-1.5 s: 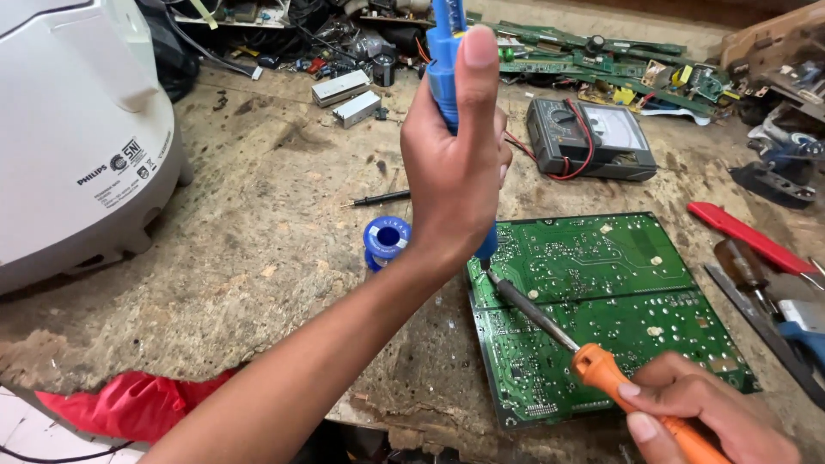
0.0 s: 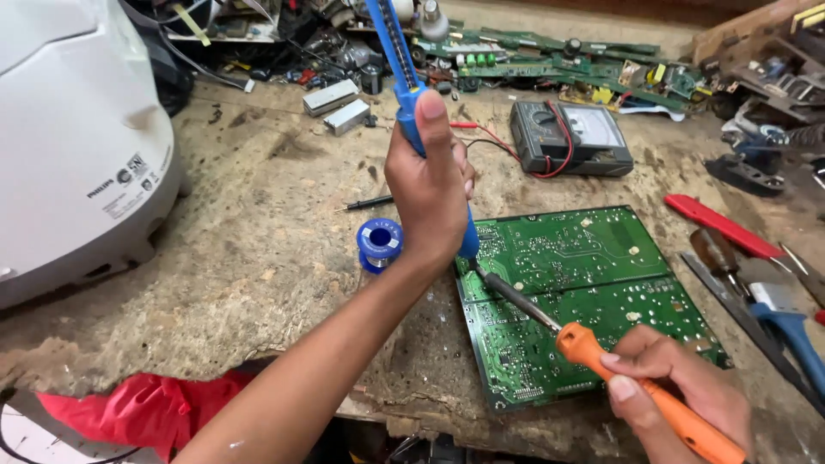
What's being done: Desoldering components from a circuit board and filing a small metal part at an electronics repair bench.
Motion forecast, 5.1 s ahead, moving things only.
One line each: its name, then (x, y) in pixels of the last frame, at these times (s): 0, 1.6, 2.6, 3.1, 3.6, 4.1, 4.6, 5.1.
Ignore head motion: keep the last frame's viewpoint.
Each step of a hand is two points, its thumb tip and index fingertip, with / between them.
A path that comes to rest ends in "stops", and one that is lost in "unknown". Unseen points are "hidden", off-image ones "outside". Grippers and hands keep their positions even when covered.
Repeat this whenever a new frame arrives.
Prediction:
blue desoldering pump: (420, 129) (336, 198) hidden hidden hidden (316, 223) (310, 236) (310, 236)
orange soldering iron: (583, 347) (824, 247) outside outside outside outside outside outside
left hand: (428, 114)/(446, 134) (346, 219)/(325, 190) unknown
right hand: (616, 379)/(604, 378) outside outside outside outside outside outside (701, 286)/(690, 263)

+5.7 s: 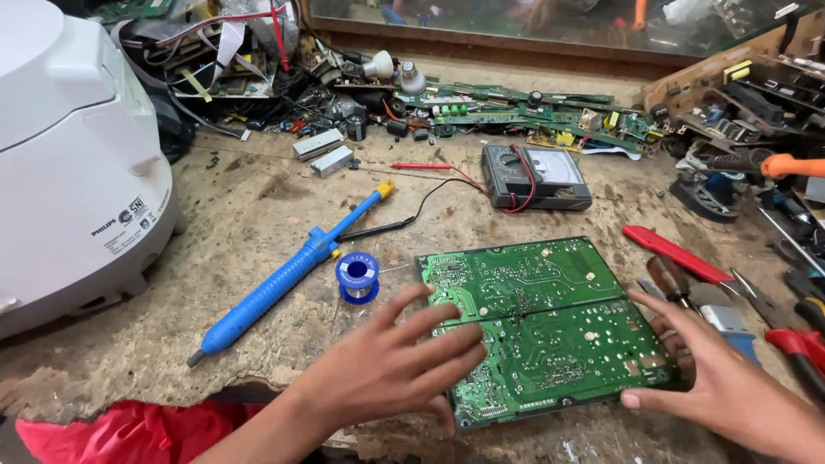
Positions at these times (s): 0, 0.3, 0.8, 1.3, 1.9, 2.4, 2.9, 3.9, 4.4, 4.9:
green and brown circuit board: (535, 325) (558, 304) (563, 259) (504, 277) (520, 317) (525, 317) (512, 309) (510, 310) (512, 309) (517, 309)
red and black long-nose pliers: (789, 340) (789, 340) (789, 340) (789, 340) (789, 340) (790, 339) (790, 338) (792, 194) (766, 262) (739, 332)
small finned heatsink with transistor: hidden hidden hidden hidden (552, 385) (560, 398) (533, 397) (508, 378) stops
left hand: (462, 429)/(481, 336) (472, 356)/(452, 341) (460, 236)/(449, 250) (409, 210)/(414, 229) (422, 330)/(391, 363) (458, 394)/(436, 341) (439, 369)/(434, 349) (421, 353)/(417, 321) (420, 347)/(418, 322) (481, 406)/(490, 292)
right hand: (622, 387)/(633, 285) (670, 341)/(672, 298) (670, 214)/(698, 189) (603, 271)/(610, 231) (601, 328)/(622, 360) (739, 298)/(752, 315) outside outside unknown

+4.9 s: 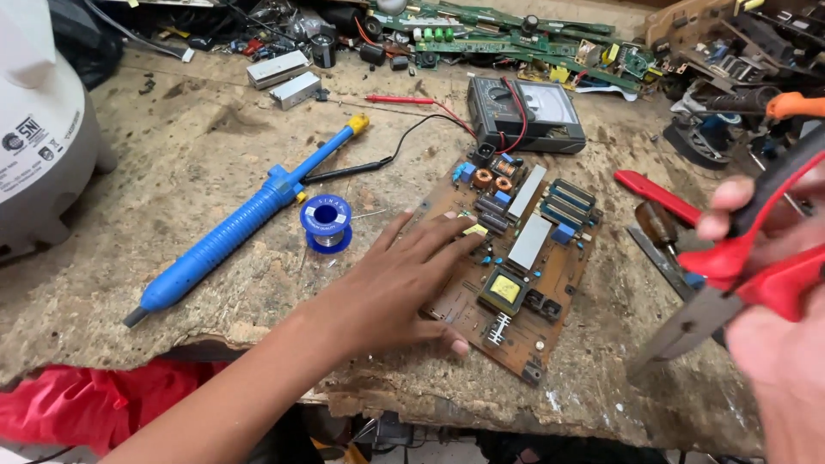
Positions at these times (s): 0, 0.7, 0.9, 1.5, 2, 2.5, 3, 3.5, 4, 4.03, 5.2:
green and brown circuit board: (503, 260) (503, 260) (503, 260) (503, 260) (503, 260) (503, 260) (503, 260) (509, 252) (503, 252) (502, 255) (460, 212)
red and black long-nose pliers: (741, 277) (577, 254) (572, 260) (575, 261) (586, 270) (595, 243) (658, 270) (686, 279) (715, 268) (716, 270) (760, 310)
small finned heatsink with transistor: (499, 329) (499, 329) (500, 326) (500, 327) (503, 327) (504, 323) (528, 317) (538, 305) (581, 275) (584, 277) (549, 311)
left hand: (469, 357)/(482, 234) (472, 341)/(480, 233) (474, 340)/(483, 231) (474, 339)/(483, 234) (474, 339)/(484, 240) (472, 339)/(482, 239) (482, 357)/(486, 229) (543, 353)/(526, 276) (536, 320)/(514, 264) (535, 318)/(513, 257) (493, 344)/(488, 294)
right hand: (815, 201)/(800, 172) (668, 207)/(641, 250) (662, 221)/(634, 260) (637, 227)/(557, 194) (614, 232)/(586, 226) (651, 160)/(621, 160) (777, 193)/(727, 193) (804, 235)/(791, 217) outside/(804, 217) outside/(809, 216) outside

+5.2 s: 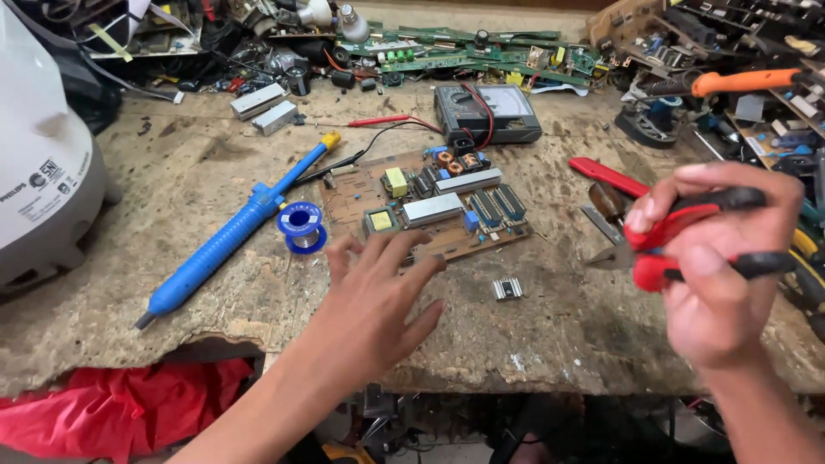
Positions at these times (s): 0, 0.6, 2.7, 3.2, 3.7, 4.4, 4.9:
red and black long-nose pliers: (651, 255) (696, 212) stops
blue-handled paintbrush: (675, 258) (675, 258) (675, 258) (675, 258) (675, 258) (676, 247) (678, 234)
left hand: (443, 310)/(436, 269) (449, 297)/(420, 252) (464, 277)/(419, 227) (465, 281)/(428, 232) (473, 281)/(440, 239) (461, 280)/(425, 239) (481, 292)/(461, 249)
right hand: (688, 246)/(703, 179) (630, 214)/(668, 160) unknown

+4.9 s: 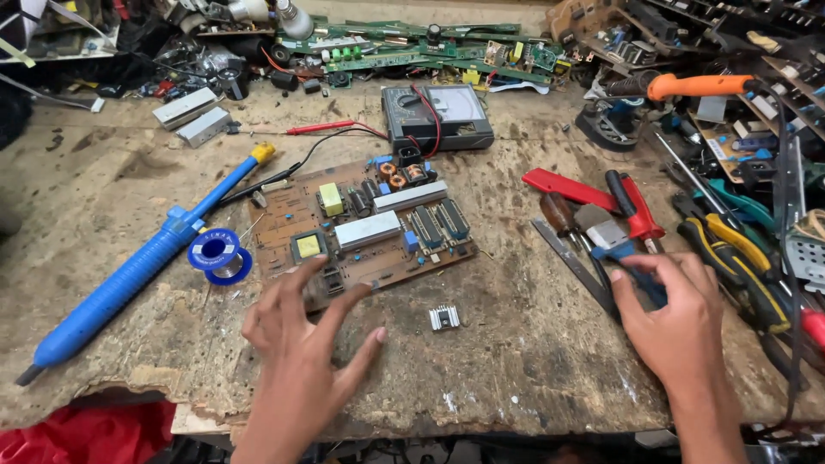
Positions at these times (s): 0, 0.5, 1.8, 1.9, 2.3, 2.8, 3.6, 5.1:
red and black long-nose pliers: (643, 226) (643, 226) (643, 226) (643, 226) (643, 226) (643, 226) (634, 207) (663, 234)
small finned heatsink with transistor: (443, 318) (451, 313) (456, 300) stops
blue-handled paintbrush: (621, 253) (625, 252) (625, 252) (625, 252) (625, 252) (624, 253) (704, 237) (703, 232)
left hand: (388, 337)/(369, 286) (446, 325)/(442, 290) (460, 309)/(452, 272) (461, 308)/(452, 273) (464, 306)/(451, 274) (461, 306)/(449, 275) (460, 307)/(444, 273) (462, 321)/(449, 282)
right hand: (620, 277)/(627, 263) (641, 271)/(645, 268) (757, 279)/(755, 259) (741, 277)/(738, 267) (746, 304)/(740, 281) (649, 289)/(662, 264) (607, 259)/(612, 246) (567, 211)/(561, 184)

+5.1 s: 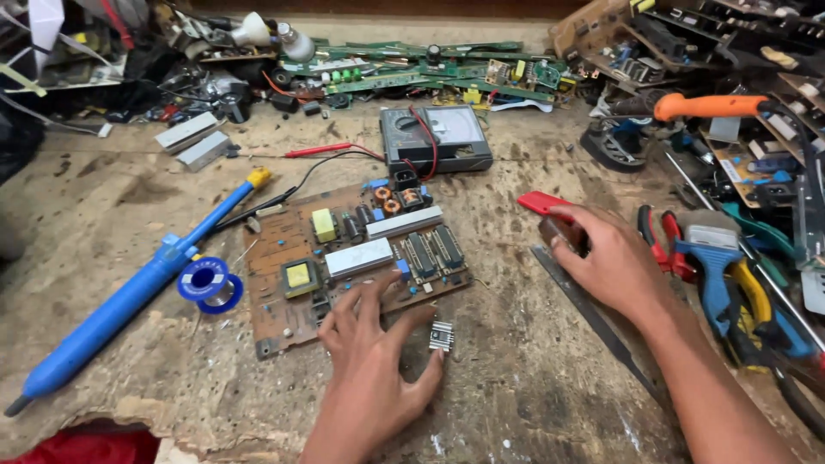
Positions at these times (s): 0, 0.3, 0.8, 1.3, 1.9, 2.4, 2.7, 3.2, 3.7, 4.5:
small finned heatsink with transistor: (441, 336) (458, 343) (471, 326) (464, 318) (462, 322) stops
stubby brown-handled screwdriver: (558, 235) (517, 233) (506, 279) (488, 287) (482, 292) (471, 292) (472, 297) (477, 298) (480, 295) (477, 290)
left hand: (446, 358)/(434, 316) (467, 364)/(452, 337) (467, 354)/(456, 307) (458, 340)/(444, 308) (456, 341)/(439, 310) (455, 340)/(447, 309) (453, 343)/(447, 314) (463, 355)/(455, 307) (470, 338)/(455, 310) (470, 341)/(452, 314)
right hand: (560, 242)/(555, 213) (521, 246)/(523, 201) (507, 285)/(518, 244) (491, 303)/(502, 262) (483, 312)/(490, 273) (469, 305)/(482, 286) (463, 303)/(475, 293) (463, 308)/(463, 307) (462, 301)/(462, 308) (467, 295)/(458, 303)

